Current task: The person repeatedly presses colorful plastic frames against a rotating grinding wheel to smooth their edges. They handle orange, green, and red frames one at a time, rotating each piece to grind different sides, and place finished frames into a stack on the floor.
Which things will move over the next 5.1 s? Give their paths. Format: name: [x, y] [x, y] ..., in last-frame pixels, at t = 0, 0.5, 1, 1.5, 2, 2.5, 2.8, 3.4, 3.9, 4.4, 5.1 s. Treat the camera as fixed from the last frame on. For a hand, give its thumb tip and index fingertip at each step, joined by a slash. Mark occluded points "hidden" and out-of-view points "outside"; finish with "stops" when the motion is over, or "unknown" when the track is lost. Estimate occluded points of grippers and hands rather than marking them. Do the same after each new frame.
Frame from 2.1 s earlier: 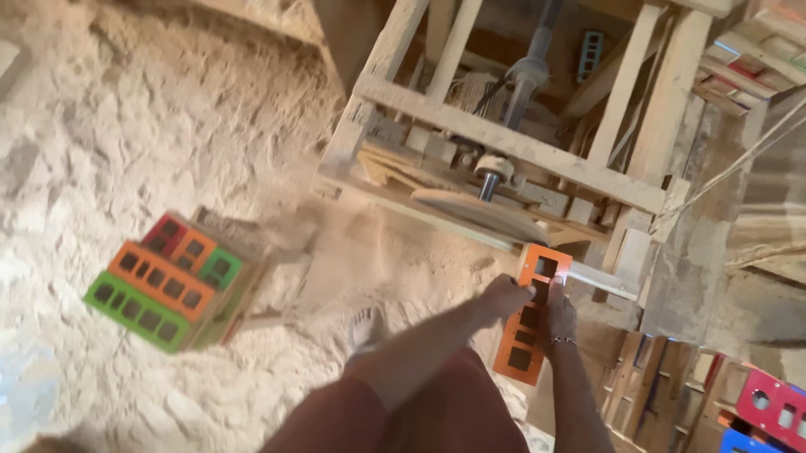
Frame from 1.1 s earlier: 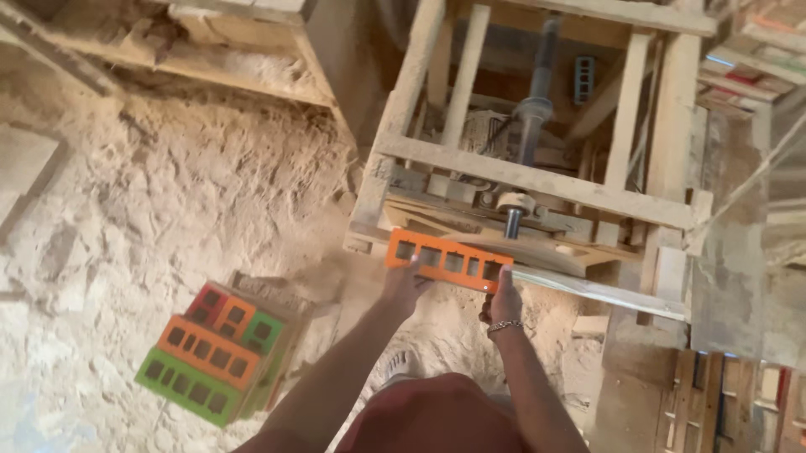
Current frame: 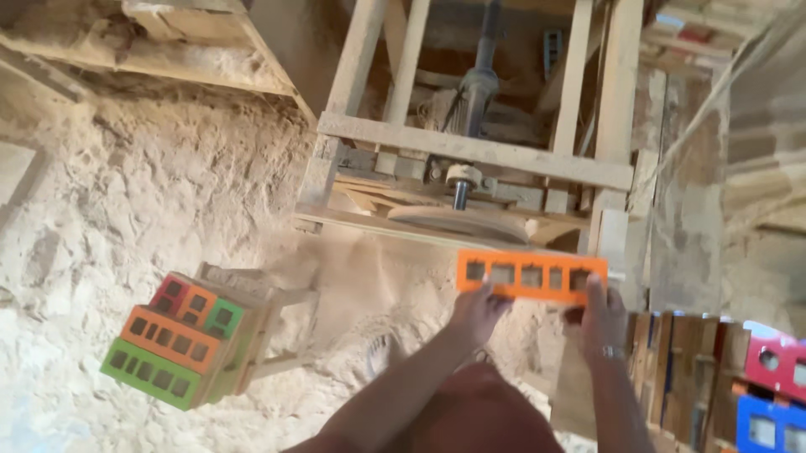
orange frame with rectangular cutouts: [531, 276] [446, 327] [422, 289] [479, 308] [507, 306] [468, 294] [471, 262] [469, 272] [445, 289] [422, 314] [418, 279]
left hand: [489, 278]/[498, 279] [442, 303]/[449, 292] [414, 253]/[424, 265] [471, 271]/[474, 282] [501, 274]/[499, 285] [430, 276]/[439, 267] [438, 243]/[451, 247] [441, 248]/[447, 250] [433, 246]/[438, 253] [410, 309]/[401, 286] [378, 298]/[383, 305]
right hand: [595, 276]/[583, 285] [465, 289]/[478, 274] [440, 247]/[422, 263] [475, 282]/[486, 287] [532, 270]/[508, 288] [519, 300]/[510, 305] [525, 272]/[511, 285] [522, 289]/[500, 299] [477, 325]/[450, 334] [459, 283]/[454, 282] [450, 240]/[460, 260]

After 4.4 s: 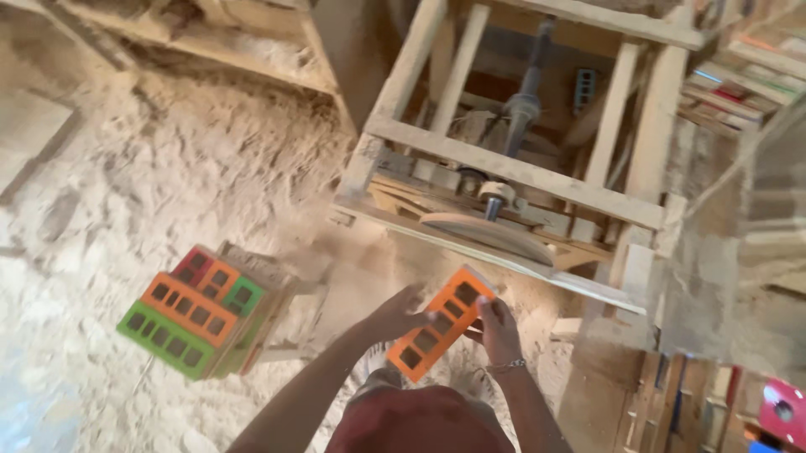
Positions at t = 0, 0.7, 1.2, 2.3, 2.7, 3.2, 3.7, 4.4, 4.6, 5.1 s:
orange frame with rectangular cutouts: [440, 323] [438, 289] [421, 289] [452, 304] [480, 285] [452, 319] [431, 300] [424, 279] [424, 270] [577, 364]
left hand: [429, 317]/[422, 293] [397, 302]/[398, 310] [377, 280]/[370, 270] [449, 263]/[454, 279] [467, 263]/[475, 268] [450, 289]/[451, 272] [395, 318]/[396, 312] [385, 271]/[387, 288] [380, 266]/[382, 269] [500, 378]/[515, 340]
right hand: [482, 298]/[475, 296] [476, 255]/[481, 276] [474, 307]/[470, 304] [478, 335]/[452, 340] [523, 301]/[511, 312] [484, 334]/[487, 333] [478, 272]/[466, 275] [472, 260]/[458, 273] [476, 267]/[456, 271] [623, 401]/[619, 371]

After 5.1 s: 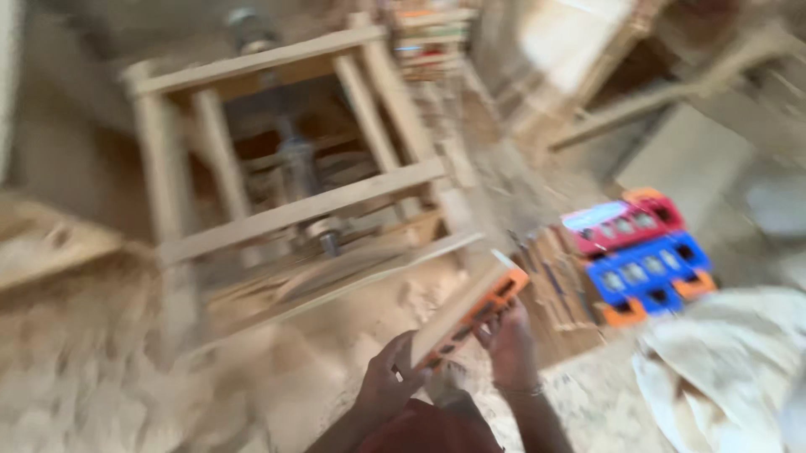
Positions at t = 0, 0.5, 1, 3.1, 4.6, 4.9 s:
orange frame with rectangular cutouts: [469, 312] [687, 277] [682, 305] hidden hidden hidden
orange frame with rectangular cutouts: hidden hidden hidden outside [282, 320] [298, 316]
left hand: [428, 373]/[418, 333] [518, 374]/[515, 339] [579, 257]/[568, 219] outside [263, 337]/[266, 332] [279, 335]/[283, 335]
right hand: [511, 311]/[498, 291] [635, 316]/[676, 294] [637, 314]/[670, 318] unknown

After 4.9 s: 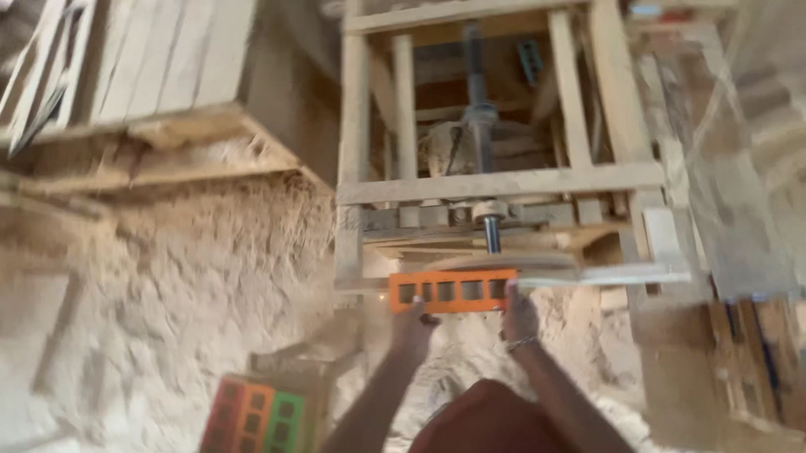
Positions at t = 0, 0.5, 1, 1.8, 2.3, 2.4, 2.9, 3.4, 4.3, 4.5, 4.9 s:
orange frame with rectangular cutouts: [453, 291] [530, 285] [578, 309] [477, 338] [508, 339] [524, 340] [574, 332] [495, 344] [459, 289] [479, 289] [529, 284]
left hand: [420, 294]/[422, 295] [496, 292]/[496, 292] [530, 323]/[531, 322] [456, 308]/[476, 312] [488, 301]/[499, 309] [506, 301]/[513, 311] [556, 295]/[561, 305] [457, 343]/[459, 330] [428, 294]/[432, 287] [447, 296]/[447, 288] [499, 291]/[493, 284]
right hand: [514, 279]/[504, 307] [595, 276]/[587, 292] [656, 296]/[643, 304] [486, 304]/[473, 325] [496, 322]/[511, 309] [528, 307]/[524, 318] [590, 294]/[567, 312] [550, 326]/[563, 303] [522, 279]/[507, 307] [545, 279]/[529, 308] [600, 277]/[580, 307]

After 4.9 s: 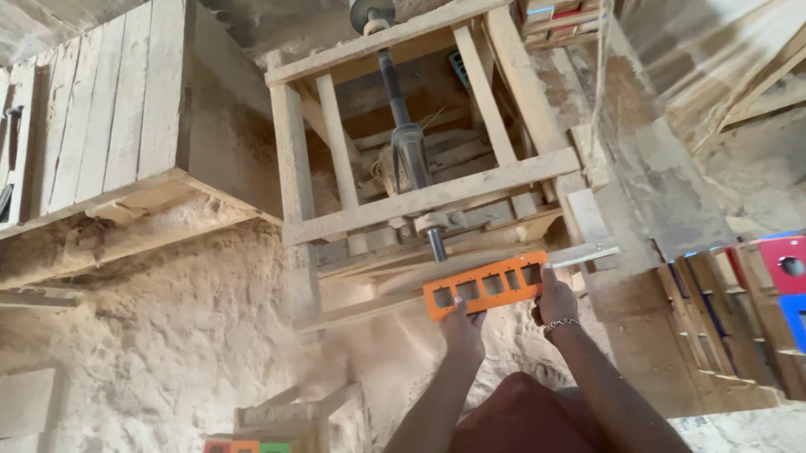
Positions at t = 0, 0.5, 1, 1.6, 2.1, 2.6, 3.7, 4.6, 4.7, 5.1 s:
orange frame with rectangular cutouts: [486, 284] [533, 297] [477, 368] [451, 345] [515, 330] [546, 347] [470, 332] [473, 366] [474, 374] [446, 350]
left hand: [459, 297]/[454, 291] [494, 325]/[501, 323] [458, 343]/[463, 337] [430, 314]/[443, 319] [492, 302]/[498, 309] [507, 324]/[505, 311] [435, 298]/[451, 303] [459, 349]/[448, 329] [462, 358]/[449, 332] [422, 398]/[430, 397]
right hand: [548, 264]/[538, 297] [584, 282]/[584, 281] [472, 329]/[482, 318] [450, 304]/[446, 328] [515, 290]/[501, 309] [523, 313]/[528, 313] [522, 345]/[498, 362] [504, 359]/[512, 325] [490, 352]/[486, 330] [467, 304]/[461, 311]

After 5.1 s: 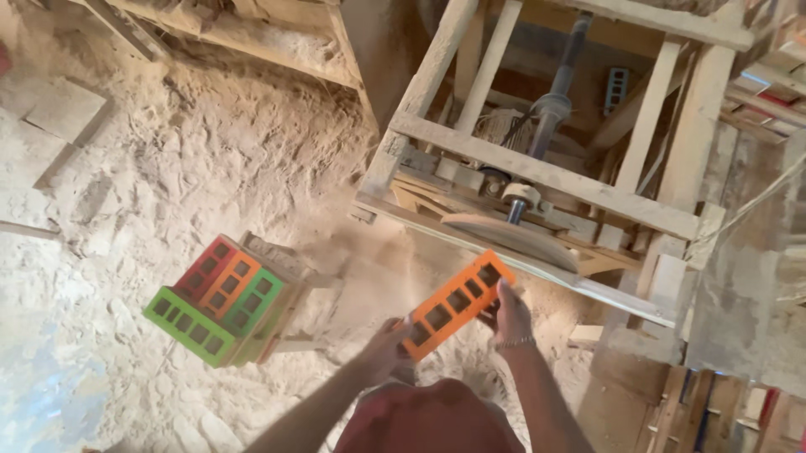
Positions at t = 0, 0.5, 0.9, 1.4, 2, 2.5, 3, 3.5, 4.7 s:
orange frame with rectangular cutouts: [457, 305] [462, 293] [439, 267] [506, 316] [484, 301] [504, 289] [478, 325] [460, 298] [566, 369]
left hand: [412, 326]/[417, 330] [432, 321]/[429, 310] [399, 260]/[399, 260] [471, 286]/[474, 282] [476, 262]/[484, 269] [486, 258]/[486, 265] [485, 292]/[484, 273] [419, 319]/[423, 317] [501, 389]/[510, 358]
right hand: [503, 282]/[491, 284] [504, 260]/[497, 283] [495, 277]/[490, 278] [552, 332]/[541, 331] [520, 326]/[497, 328] [550, 311]/[531, 322] [504, 330]/[517, 316] [504, 271]/[491, 275] [555, 366]/[567, 371]

